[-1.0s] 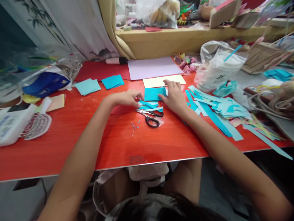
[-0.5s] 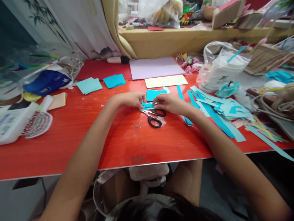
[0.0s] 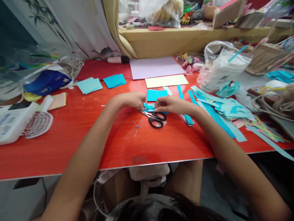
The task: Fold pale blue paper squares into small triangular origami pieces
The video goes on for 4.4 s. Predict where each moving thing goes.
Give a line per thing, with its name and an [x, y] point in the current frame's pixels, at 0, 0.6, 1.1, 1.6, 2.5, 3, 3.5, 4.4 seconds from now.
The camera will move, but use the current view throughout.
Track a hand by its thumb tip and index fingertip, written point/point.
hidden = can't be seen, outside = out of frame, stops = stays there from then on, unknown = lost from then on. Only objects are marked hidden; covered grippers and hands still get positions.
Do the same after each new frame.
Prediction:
bunch of short blue paper strips: [150, 108] [148, 107] [147, 106] [152, 110] [151, 110] [150, 109] [151, 110] [157, 110]
left hand: [142, 110]/[144, 107] [136, 108]/[130, 110] [133, 100]/[132, 104] [149, 108]/[148, 111] [143, 109]/[144, 109] [142, 110]/[139, 109] [139, 111]/[138, 115] [151, 111]/[152, 109]
right hand: [155, 110]/[158, 111] [155, 109]/[158, 110] [155, 110]/[157, 109] [159, 111]/[160, 108] [157, 109]/[158, 109] [157, 109]/[159, 109] [157, 109]/[158, 109] [163, 110]/[161, 108]

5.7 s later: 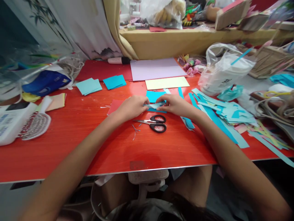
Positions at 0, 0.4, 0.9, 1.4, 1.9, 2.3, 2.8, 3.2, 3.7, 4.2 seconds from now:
bunch of short blue paper strips: [155, 107] [154, 106] [154, 106] [155, 107] [155, 104] [154, 104] [152, 102] [153, 97] [156, 88] [154, 97]
left hand: [148, 107]/[148, 107] [151, 108]/[150, 107] [149, 109]/[149, 107] [148, 109]/[148, 110] [149, 106]/[149, 106] [150, 109]/[150, 105] [148, 108]/[149, 103] [147, 100]/[149, 91] [141, 89]/[144, 86] [147, 96]/[148, 93]
right hand: [157, 109]/[156, 105] [158, 107]/[159, 107] [157, 111]/[155, 106] [158, 109]/[158, 109] [158, 105]/[157, 104] [157, 107]/[157, 105] [158, 103]/[160, 105] [158, 101]/[161, 105] [160, 94]/[163, 100] [154, 100]/[157, 106]

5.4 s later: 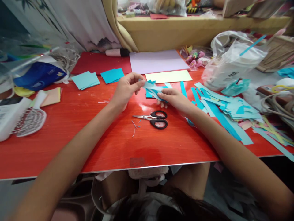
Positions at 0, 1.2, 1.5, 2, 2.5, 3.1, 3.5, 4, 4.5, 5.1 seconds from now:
bunch of short blue paper strips: [154, 90] [152, 91] [156, 95] [154, 94] [154, 101] stops
left hand: [145, 83]/[144, 82] [145, 81]/[143, 83] [151, 91]/[149, 92] [149, 92]/[154, 86] [150, 100]/[152, 99] [150, 98]/[152, 99] [150, 97]/[150, 97] [149, 102]/[150, 96] [146, 95]/[148, 95] [150, 102]/[152, 96]
right hand: [157, 94]/[159, 101] [154, 98]/[157, 103] [154, 98]/[155, 102] [153, 99]/[152, 99] [155, 103]/[154, 101] [157, 99]/[155, 100] [157, 98]/[155, 98] [155, 101]/[155, 99] [156, 100]/[153, 100] [155, 100]/[153, 100]

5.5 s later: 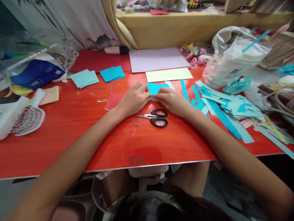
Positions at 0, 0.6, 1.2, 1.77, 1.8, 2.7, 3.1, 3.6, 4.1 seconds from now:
bunch of short blue paper strips: [153, 98] [155, 86] [159, 90] [158, 95] [158, 95] [159, 90] [159, 86] [159, 91] [160, 92]
stack of teal paper rectangles: [155, 88] [155, 88] [155, 88] [157, 87] [157, 87] [159, 78] [161, 69] [158, 81] [161, 80]
left hand: [151, 98]/[150, 99] [149, 88]/[150, 90] [152, 91]/[149, 86] unknown
right hand: [155, 99]/[152, 99] [162, 90]/[159, 92] [169, 88]/[165, 88] [166, 92]/[164, 87] [166, 92]/[164, 87] [162, 94]/[166, 74] [167, 85]/[173, 67] [167, 87]/[165, 91] [165, 91]/[165, 78]

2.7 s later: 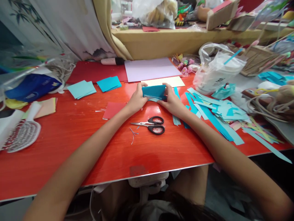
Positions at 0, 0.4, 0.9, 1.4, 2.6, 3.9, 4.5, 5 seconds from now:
stack of teal paper rectangles: [154, 91] [155, 85] [153, 93] [155, 93] [159, 95] [157, 97] [156, 94] [157, 97]
left hand: [148, 98]/[147, 88] [149, 94]/[147, 81] [146, 100]/[147, 89] [150, 101]/[150, 90] [149, 105]/[149, 100] [151, 104]/[150, 104] [151, 103]/[152, 102] [150, 99]/[152, 99]
right hand: [158, 102]/[160, 84] [162, 93]/[166, 77] [162, 95]/[160, 98] [160, 99]/[160, 88] [160, 98]/[159, 93] [156, 108]/[154, 98] [159, 103]/[156, 95] [157, 101]/[155, 96]

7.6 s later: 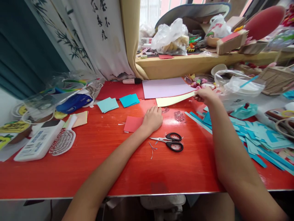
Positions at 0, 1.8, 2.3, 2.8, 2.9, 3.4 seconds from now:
stack of pale blue paper squares: [107, 105] [109, 104] [110, 105] [110, 94] [114, 84] [144, 99]
left hand: [160, 115]/[161, 111] [112, 109]/[105, 105] [113, 107]/[102, 101] [113, 93]/[108, 88] [116, 90]/[112, 83] [143, 102]/[138, 87]

